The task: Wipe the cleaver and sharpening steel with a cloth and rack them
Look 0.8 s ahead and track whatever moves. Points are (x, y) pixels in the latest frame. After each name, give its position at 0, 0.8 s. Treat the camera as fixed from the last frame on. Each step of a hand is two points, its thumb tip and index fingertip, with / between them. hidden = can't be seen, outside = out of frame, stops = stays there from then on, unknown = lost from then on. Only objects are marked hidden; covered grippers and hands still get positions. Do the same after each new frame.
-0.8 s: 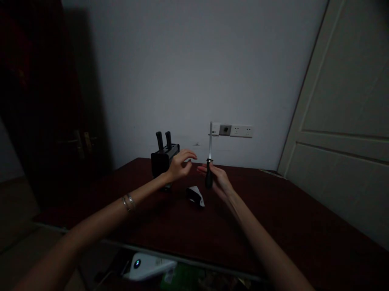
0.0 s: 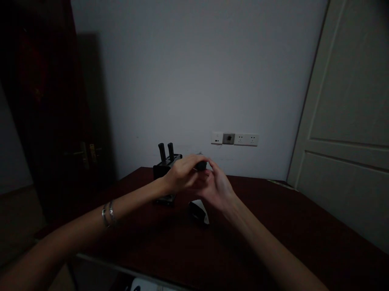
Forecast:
black-handled sharpening steel: (200, 163) (175, 100)
left hand: (201, 171)/(210, 163) (172, 77)/(171, 77)
right hand: (209, 159)/(198, 168) (221, 199)/(215, 200)

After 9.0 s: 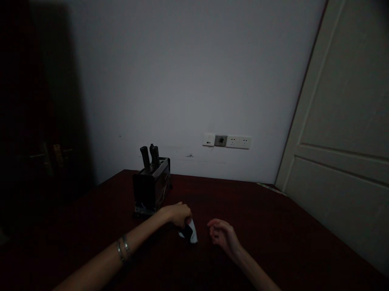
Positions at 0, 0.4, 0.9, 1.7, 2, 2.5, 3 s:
grey and black cloth: (189, 231) (193, 221) (219, 213) (267, 233) (293, 238) (315, 277) (314, 280)
left hand: (183, 227)/(187, 227) (198, 217)/(203, 212) (221, 196)/(224, 188) (249, 214)/(250, 209) (273, 242)/(285, 244) outside (299, 287)/(294, 251)
right hand: (214, 225)/(209, 226) (211, 224)/(208, 210) (232, 221)/(228, 212) (283, 224)/(279, 227) (316, 246)/(307, 240) (345, 276)/(333, 274) (330, 282)/(316, 254)

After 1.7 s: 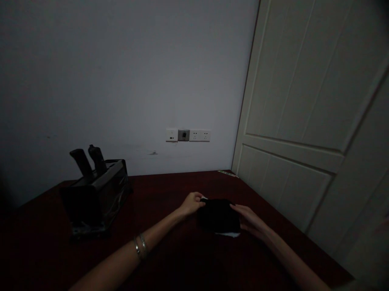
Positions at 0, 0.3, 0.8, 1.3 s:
grey and black cloth: (219, 217) (236, 215) (249, 241) (249, 244)
left hand: (205, 203)/(206, 199) (221, 224)/(230, 222) (239, 268)/(246, 256) (238, 255)/(237, 226)
right hand: (230, 205)/(228, 209) (250, 217)/(245, 213) (266, 234)/(260, 234) (258, 242)/(251, 222)

